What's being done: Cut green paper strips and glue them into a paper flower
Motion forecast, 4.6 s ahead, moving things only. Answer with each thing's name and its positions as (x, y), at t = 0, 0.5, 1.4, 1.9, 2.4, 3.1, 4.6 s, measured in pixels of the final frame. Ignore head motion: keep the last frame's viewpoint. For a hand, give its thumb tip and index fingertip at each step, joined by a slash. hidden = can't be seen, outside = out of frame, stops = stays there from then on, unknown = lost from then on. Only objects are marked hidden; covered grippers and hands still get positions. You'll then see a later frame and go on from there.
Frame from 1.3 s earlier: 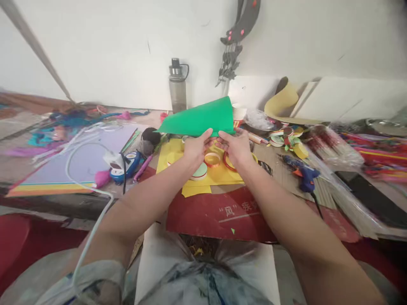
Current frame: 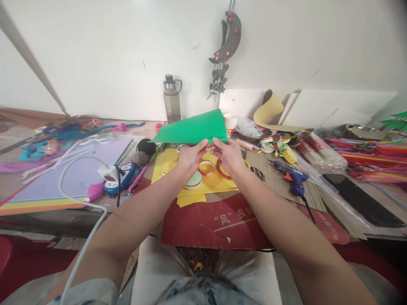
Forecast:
green paper sheet: (196, 130) (195, 130) (194, 130) (195, 130) (191, 133) (199, 133) (210, 130)
left hand: (210, 139)/(205, 141) (209, 138)/(204, 141) (209, 138)/(203, 141) (211, 139)/(204, 143) (208, 137)/(204, 140) (205, 132)/(202, 140) (203, 124)/(181, 118)
right hand: (209, 137)/(216, 140) (207, 138)/(214, 141) (213, 135)/(219, 140) (204, 141)/(211, 145) (215, 137)/(216, 142) (205, 139)/(210, 143) (216, 130)/(222, 139)

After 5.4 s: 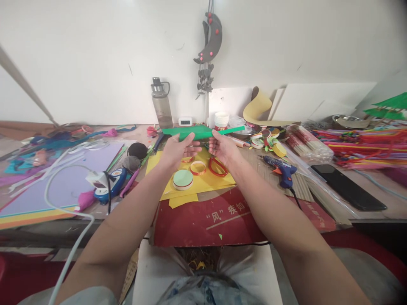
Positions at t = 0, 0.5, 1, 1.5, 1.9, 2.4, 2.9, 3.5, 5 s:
green paper sheet: (202, 132) (214, 113) (217, 119) (230, 93) (209, 120) (208, 122) (207, 123) (208, 129) (216, 129)
left hand: (201, 130)/(194, 138) (190, 123)/(178, 135) (195, 124)/(181, 134) (189, 132)/(170, 132) (189, 128)/(175, 129) (196, 134)/(191, 141) (195, 136)/(190, 141) (194, 136)/(188, 141) (189, 128)/(188, 138)
right hand: (209, 126)/(212, 137) (212, 113)/(216, 128) (211, 118)/(215, 131) (217, 122)/(214, 123) (205, 129)/(208, 139) (200, 135)/(205, 143) (200, 135)/(204, 144) (198, 136)/(203, 144) (202, 137)/(207, 144)

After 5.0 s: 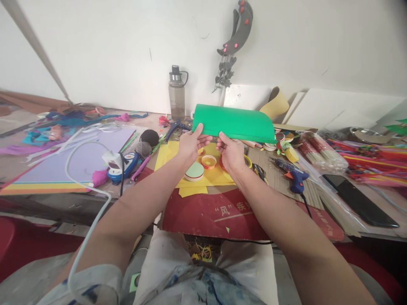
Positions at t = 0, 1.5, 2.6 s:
green paper sheet: (233, 124) (214, 120) (197, 117)
left hand: (206, 120)/(203, 130) (209, 129)/(208, 132) (203, 118)/(199, 126)

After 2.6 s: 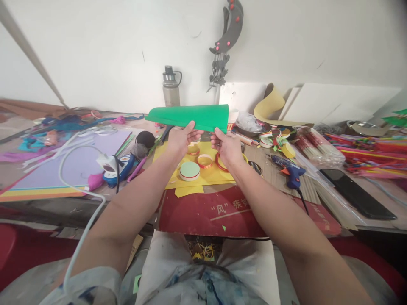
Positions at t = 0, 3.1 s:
left hand: (196, 118)/(193, 126) (184, 117)/(180, 122)
right hand: (210, 124)/(214, 133) (203, 137)/(203, 142)

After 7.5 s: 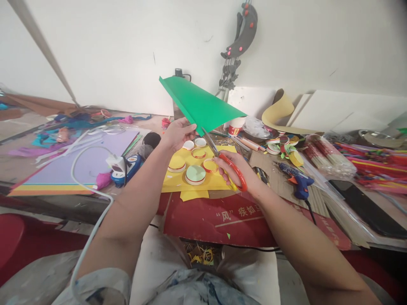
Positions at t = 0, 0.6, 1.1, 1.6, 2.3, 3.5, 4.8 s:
green paper sheet: (200, 104) (201, 104) (201, 103) (201, 103) (203, 102) (207, 105) (208, 107)
left hand: (202, 126)/(197, 123) (202, 125)/(196, 124) (203, 126)/(197, 123) (203, 127)/(197, 124) (204, 128)/(198, 124) (209, 133)/(204, 131) (207, 126)/(198, 130)

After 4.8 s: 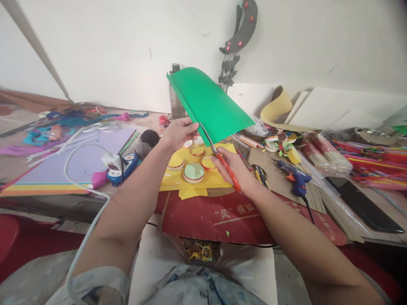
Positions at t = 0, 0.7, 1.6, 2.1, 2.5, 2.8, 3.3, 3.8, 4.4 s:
green paper sheet: (207, 104) (206, 105) (210, 109) stops
left hand: (206, 124)/(196, 128) (200, 116)/(190, 123) (202, 120)/(190, 125) (203, 121)/(191, 126) (202, 122)/(191, 126) (198, 115)/(186, 123) (198, 117)/(186, 124) (199, 120)/(188, 125) (202, 123)/(191, 127)

